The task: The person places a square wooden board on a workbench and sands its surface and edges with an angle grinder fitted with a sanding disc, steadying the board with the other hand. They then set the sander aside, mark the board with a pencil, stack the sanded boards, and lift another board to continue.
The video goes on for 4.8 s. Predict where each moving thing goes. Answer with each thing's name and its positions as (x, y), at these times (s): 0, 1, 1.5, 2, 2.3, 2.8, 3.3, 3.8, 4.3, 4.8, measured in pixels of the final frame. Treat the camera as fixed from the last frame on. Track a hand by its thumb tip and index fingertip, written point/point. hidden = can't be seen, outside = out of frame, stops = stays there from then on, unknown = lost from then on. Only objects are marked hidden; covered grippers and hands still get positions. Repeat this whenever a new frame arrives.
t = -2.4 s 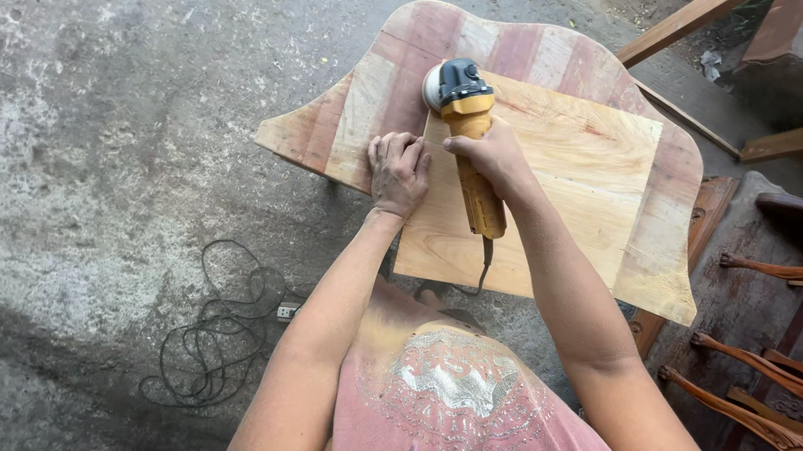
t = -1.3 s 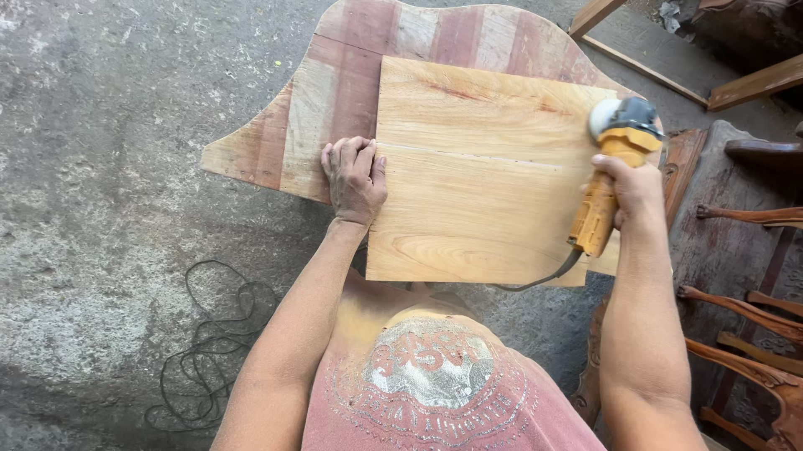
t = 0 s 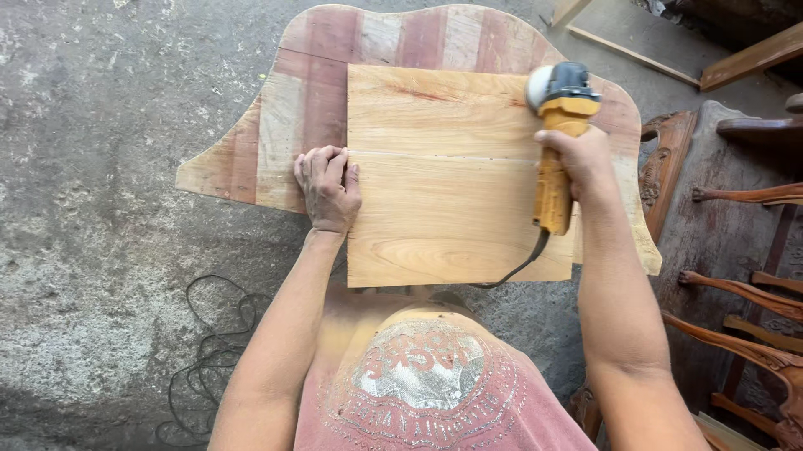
yellow and black angle grinder: (561, 138) (411, 291) (426, 262) (496, 340) (597, 358) (640, 344) (645, 337) (649, 329) (622, 319) (599, 326)
square light wooden board: (459, 178) (482, 179) (478, 180) (469, 183) (464, 171) (461, 161) (458, 92) (380, 113) (436, 143) (450, 140)
left hand: (357, 165)/(348, 152) (374, 123)/(362, 121) (373, 126)/(351, 123) (359, 119)/(340, 109) (371, 289)/(385, 225) (399, 237)/(409, 209) (388, 68)/(390, 70) (331, 189)/(329, 207) (442, 247)/(440, 250) (343, 221)/(345, 220)
right hand: (540, 134)/(551, 128) (399, 319)/(411, 281) (405, 284)/(421, 251) (474, 361)/(494, 329) (572, 357)/(589, 342) (619, 345)/(634, 325) (631, 341)/(645, 320) (630, 334)/(647, 313) (603, 329)/(616, 305) (577, 335)/(594, 313)

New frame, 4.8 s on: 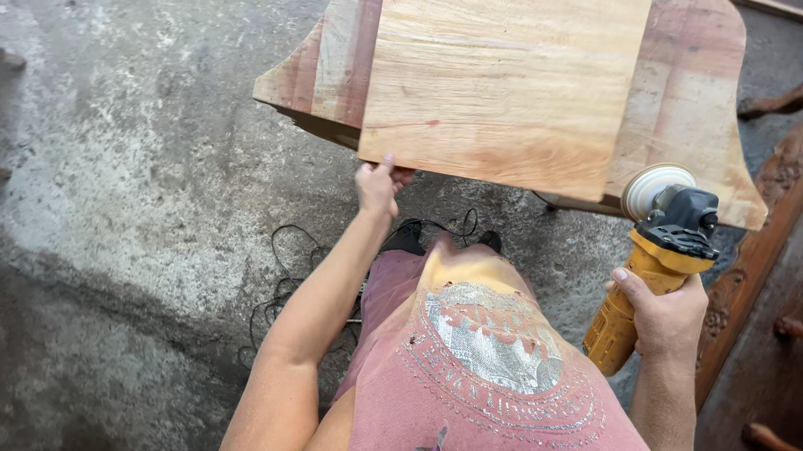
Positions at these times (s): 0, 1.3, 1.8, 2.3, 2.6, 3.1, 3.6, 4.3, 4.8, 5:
yellow and black angle grinder: (652, 266) (495, 238) (422, 228) (414, 223) (483, 242) (591, 251) (416, 207) (448, 197) (548, 218) (602, 229)
square light wooden board: (502, 69) (519, 89) (520, 102) (519, 103) (518, 105) (517, 109) (523, 90) (524, 91) (514, 93) (513, 92)
left hand: (389, 150)/(392, 153) (428, 72)/(410, 39) (438, 68)/(424, 69) (441, 72)/(428, 74) unknown
right hand: (621, 272)/(649, 253) (464, 243)/(494, 229) (400, 241)/(430, 220) (395, 236)/(426, 214) (456, 249)/(485, 232) (563, 245)/(582, 239) (396, 221)/(424, 198) (420, 211)/(450, 192) (521, 222)/(545, 209) (573, 226)/(594, 219)

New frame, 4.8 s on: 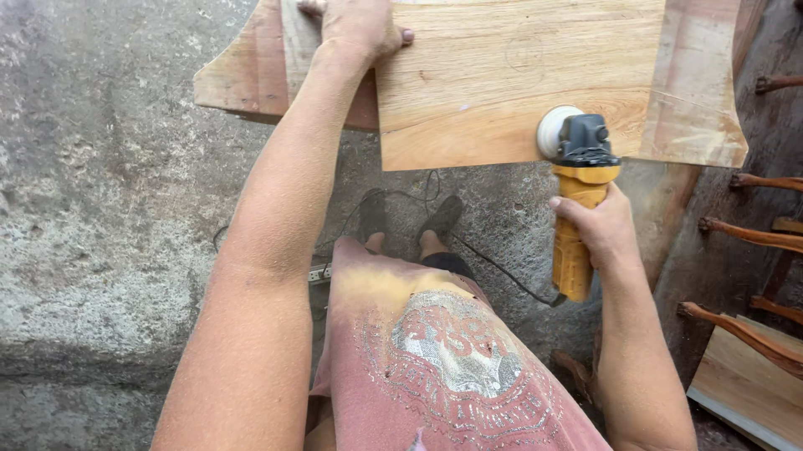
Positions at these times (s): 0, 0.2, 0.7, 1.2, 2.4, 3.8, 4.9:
yellow and black angle grinder: (581, 192) (629, 193) (499, 211) (621, 214) (566, 211) (624, 184) (616, 157)
square light wooden board: (514, 53) (515, 52) (517, 40) (502, 42) (505, 32) (506, 23) (506, 18)
left hand: (411, 37)/(383, 5) (407, 35)/outside (441, 88)/outside (432, 90)/outside (418, 87)/outside (425, 86)/outside (424, 87)/outside
right hand: (557, 201)/(571, 182) (603, 195)/(615, 182) (487, 227)/(509, 201) (591, 215)/(606, 201) (548, 215)/(568, 196) (592, 184)/(601, 173) (589, 159)/(597, 144)

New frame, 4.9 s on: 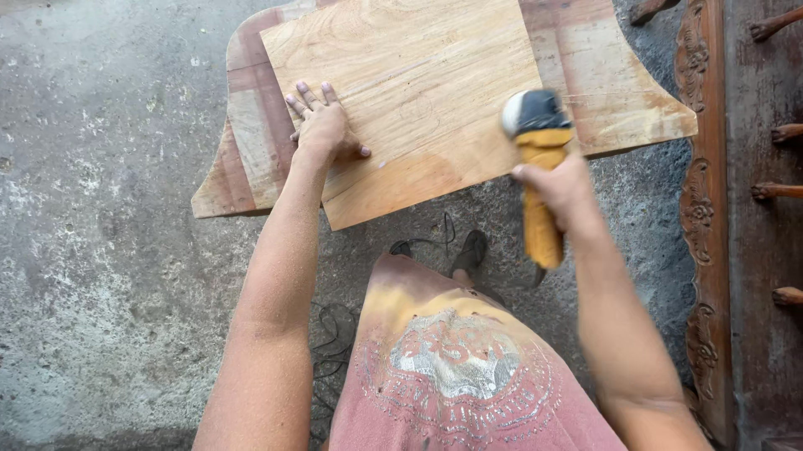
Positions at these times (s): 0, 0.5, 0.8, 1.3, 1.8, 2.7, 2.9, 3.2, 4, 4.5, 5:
yellow and black angle grinder: (542, 165) (537, 200) (506, 222) (535, 200) (562, 209) (525, 216) (435, 215) (385, 211) (475, 174) (415, 185) (537, 134)
left hand: (370, 157)/(321, 83) (370, 156)/(319, 83) (371, 155)/(320, 81) (372, 156)/(319, 84) (370, 155)/(317, 81) (379, 187)/(349, 153) (430, 270)/(387, 227) (447, 260)/(389, 222) (526, 227)/(451, 187) (479, 219)/(403, 193) (568, 200)/(496, 145)
right hand: (512, 175)/(526, 159) (512, 210)/(527, 192) (488, 233)/(509, 212) (507, 211)/(525, 193) (533, 209)/(544, 195) (500, 222)/(514, 206) (414, 232)/(429, 204) (371, 229)/(387, 199) (457, 186)/(464, 171) (397, 198)/(403, 181) (511, 137)/(516, 131)

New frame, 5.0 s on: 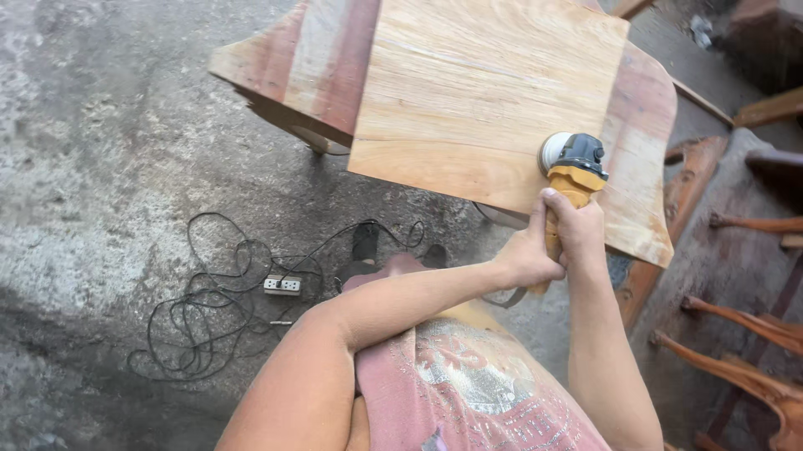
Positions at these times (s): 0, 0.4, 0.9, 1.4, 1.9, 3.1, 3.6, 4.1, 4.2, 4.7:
yellow and black angle grinder: (566, 200) (391, 151) (554, 205) (398, 141) (562, 191) (520, 163) (477, 144) (499, 148) (452, 125) (506, 132)
left hand: (561, 269)/(526, 189) (439, 217)/(380, 161) (557, 270)/(518, 192) (442, 206)/(385, 150) (569, 260)/(530, 183) (526, 228)/(486, 153) (506, 210)/(469, 152) (513, 218)/(468, 145) (477, 195)/(427, 131) (526, 197)/(480, 135)
right hand: (545, 190)/(548, 188) (378, 157)/(397, 142) (537, 193)/(542, 192) (387, 144)/(403, 135) (540, 182)/(546, 180) (500, 152)/(503, 153) (457, 143)/(464, 138) (480, 144)/(484, 147) (434, 124)/(444, 118) (485, 127)/(491, 125)

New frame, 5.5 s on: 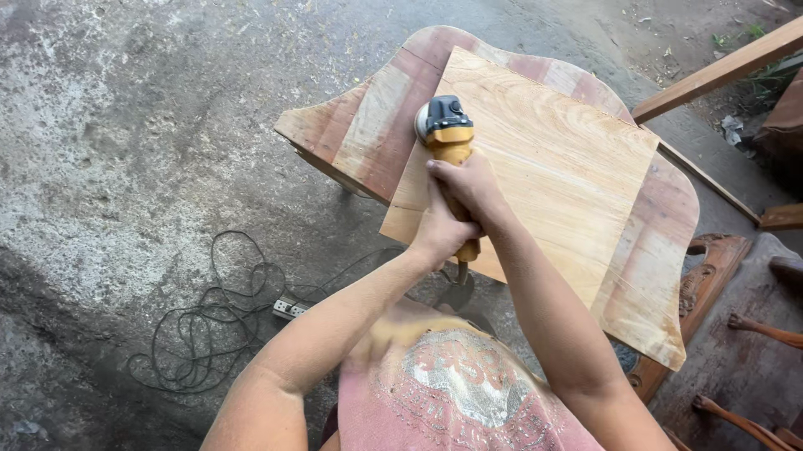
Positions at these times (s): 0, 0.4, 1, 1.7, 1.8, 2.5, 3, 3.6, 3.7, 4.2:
yellow and black angle grinder: (452, 165) (571, 219) (455, 152) (591, 213) (534, 176) (540, 167) (583, 219) (523, 173) (550, 189) (617, 220)
square light wooden board: (521, 179) (521, 179) (521, 179) (521, 179) (521, 179) (521, 179) (558, 188) (558, 204) stops
left hand: (485, 230)/(443, 175) (581, 284)/(541, 208) (492, 215)/(450, 157) (584, 274)/(557, 197) (539, 241)/(509, 174) (560, 233)/(512, 168) (469, 184)/(442, 157) (464, 159)/(457, 158) (463, 159)/(457, 159) (471, 160)/(463, 153)
right hand: (439, 167)/(448, 164) (555, 209)/(558, 210) (443, 152)/(451, 152) (571, 198)/(572, 204) (517, 167)/(520, 171) (522, 163)/(526, 161) (564, 208)/(573, 206) (503, 171)/(514, 165) (530, 187)/(542, 180) (598, 206)/(605, 207)

